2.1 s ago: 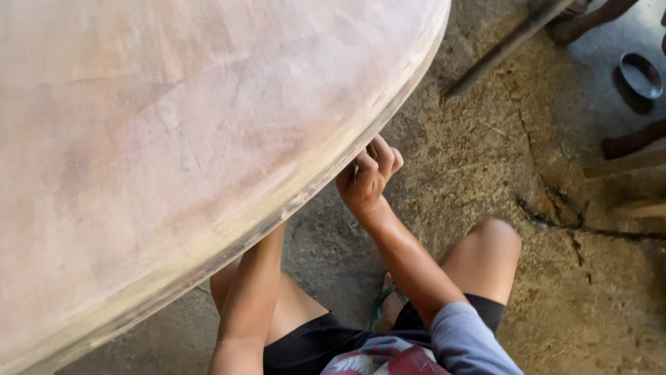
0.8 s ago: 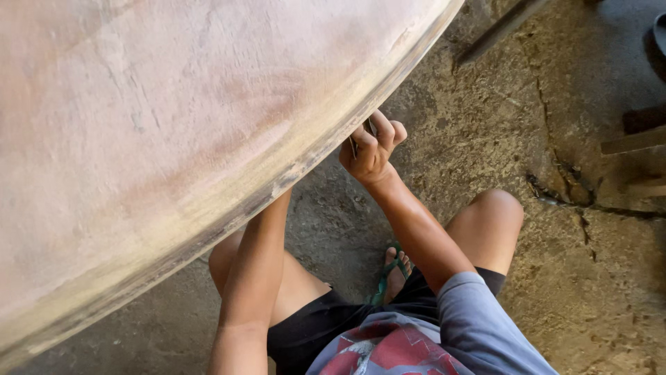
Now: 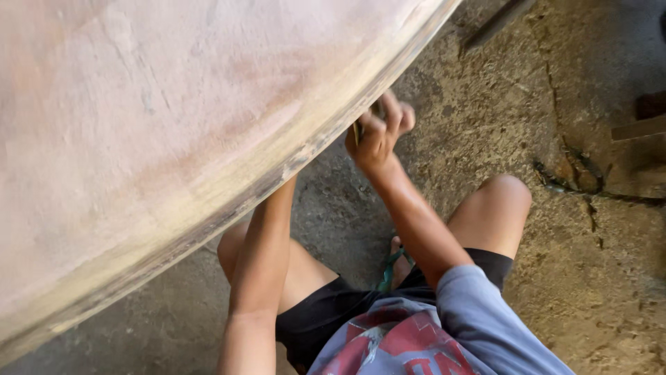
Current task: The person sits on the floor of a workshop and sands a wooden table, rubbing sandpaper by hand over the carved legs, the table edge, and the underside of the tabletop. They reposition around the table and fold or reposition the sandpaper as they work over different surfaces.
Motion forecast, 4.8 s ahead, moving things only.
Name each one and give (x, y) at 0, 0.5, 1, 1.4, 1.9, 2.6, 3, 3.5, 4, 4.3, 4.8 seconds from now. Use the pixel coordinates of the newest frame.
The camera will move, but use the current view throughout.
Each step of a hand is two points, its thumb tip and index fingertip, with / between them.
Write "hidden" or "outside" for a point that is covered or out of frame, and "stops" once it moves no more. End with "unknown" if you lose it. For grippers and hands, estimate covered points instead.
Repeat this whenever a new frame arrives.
folded piece of sandpaper: (366, 120) (367, 130) (344, 138) (387, 154) (410, 116) (373, 111) (367, 108) (355, 117) (361, 120) (406, 46) (396, 56)
left hand: (319, 117)/(295, 92) (318, 114)/(294, 87) (318, 118)/(296, 87) (317, 117)/(299, 88) (309, 112)/(268, 74) (263, 125)/(215, 90) (289, 106)/(244, 76) (306, 95)/(261, 70) (324, 85)/(278, 54) (325, 91)/(283, 55) (329, 86)/(306, 55)
right hand: (342, 113)/(360, 113) (348, 119)/(353, 110) (338, 140)/(341, 133) (385, 166)/(384, 137) (395, 125)/(397, 105) (369, 110)/(358, 98) (363, 107)/(350, 98) (351, 118)/(338, 111) (356, 119)/(346, 107) (396, 59)/(394, 31) (371, 26)/(367, 12)

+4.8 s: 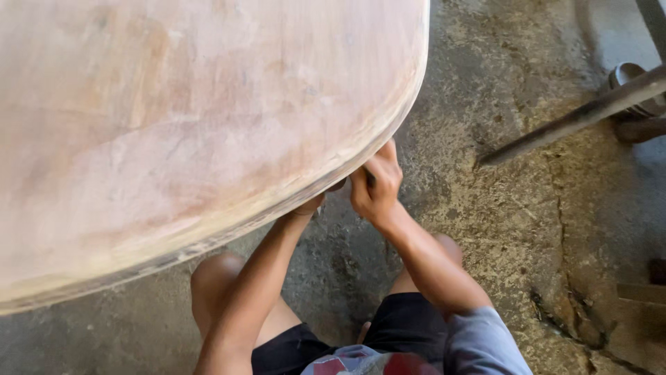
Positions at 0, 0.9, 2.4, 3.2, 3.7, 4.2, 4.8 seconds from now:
folded piece of sandpaper: (369, 176) (343, 206) (325, 214) (335, 196) (333, 217) (314, 219) (340, 217)
left hand: (324, 176)/(316, 145) (290, 194)/(292, 173) (314, 185)/(316, 164) (312, 185)/(313, 167) (311, 185)/(314, 165) (304, 186)/(307, 162) (300, 187)/(297, 153)
right hand: (354, 149)/(353, 138) (320, 200)/(324, 188) (320, 206)/(322, 191) (327, 204)/(327, 191) (327, 210)/(324, 199) (312, 221)/(311, 205) (330, 223)/(335, 206)

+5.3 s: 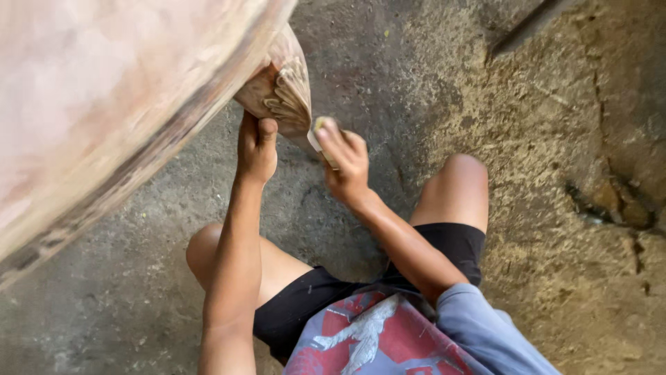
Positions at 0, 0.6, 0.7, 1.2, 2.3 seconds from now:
folded piece of sandpaper: (325, 139) (336, 134) (303, 110) (309, 143) (348, 127)
left hand: (266, 125)/(260, 87) (232, 144)/(231, 102) (228, 149)/(234, 106) (228, 133)/(238, 100) (293, 142)/(289, 135)
right hand: (324, 141)/(322, 121) (329, 140)/(328, 123) (309, 142)/(309, 119) (313, 146)/(309, 136) (366, 119)/(352, 113)

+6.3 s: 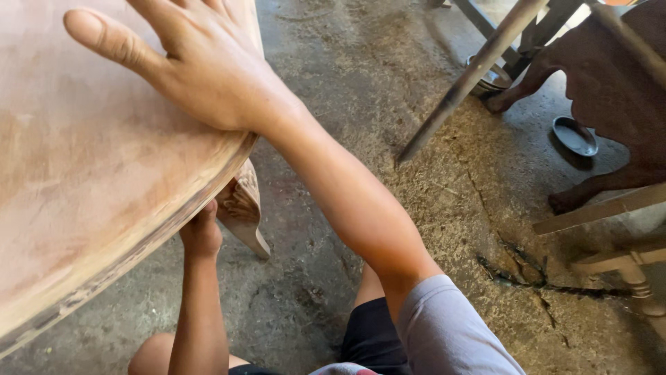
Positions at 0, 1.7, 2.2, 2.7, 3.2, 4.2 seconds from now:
left hand: (209, 200)/(207, 188) (217, 229)/(218, 226) (242, 214)/(240, 204) (265, 199)/(269, 203) (267, 206)/(268, 212) (237, 251)/(249, 241)

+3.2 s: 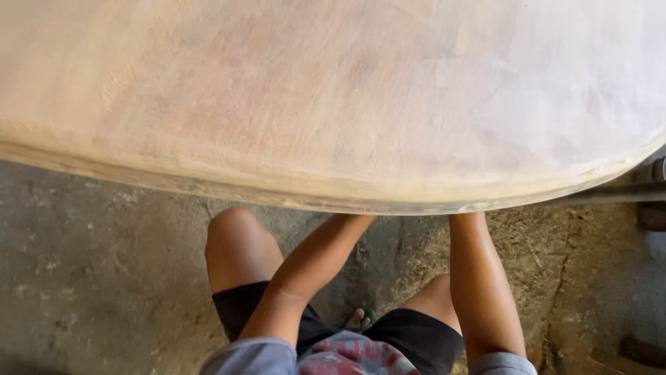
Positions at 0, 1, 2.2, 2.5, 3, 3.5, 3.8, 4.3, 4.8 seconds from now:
left hand: (390, 165)/(383, 170) (333, 183)/(343, 180) (350, 180)/(390, 159) (329, 189)/(361, 172) (324, 195)/(347, 181) (324, 195)/(340, 182) (330, 191)/(344, 177) (324, 177)/(331, 162) (322, 180)/(345, 156)
right hand: (459, 130)/(462, 140) (397, 162)/(411, 164) (376, 188)/(427, 152) (382, 189)/(427, 153) (383, 194)/(425, 152) (397, 180)/(446, 149) (382, 182)/(426, 153) (378, 193)/(424, 154) (378, 189)/(428, 152)

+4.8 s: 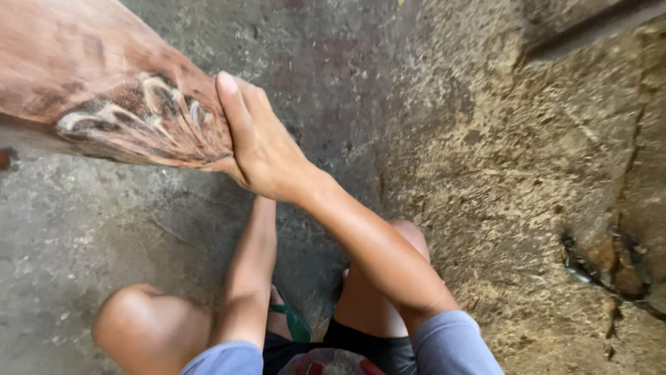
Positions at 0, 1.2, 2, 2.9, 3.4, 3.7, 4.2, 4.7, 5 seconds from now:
folded piece of sandpaper: hidden (138, 94) (131, 112) (221, 146) hidden hidden hidden hidden (232, 142)
left hand: (209, 154)/(210, 113) (180, 130)/(207, 146) (132, 105)/(175, 131) (193, 125)/(216, 127) (139, 149)/(142, 123) (168, 144)/(182, 120) (257, 136)/(259, 121) (251, 131)/(254, 121) (219, 127)/(238, 129)
right hand: (201, 166)/(227, 79) (232, 134)/(261, 46) (232, 144)/(263, 48) (224, 162)/(249, 60) (222, 164)/(249, 65) (218, 171)/(245, 74) (219, 179)/(241, 83) (217, 174)/(236, 73) (228, 151)/(256, 49)

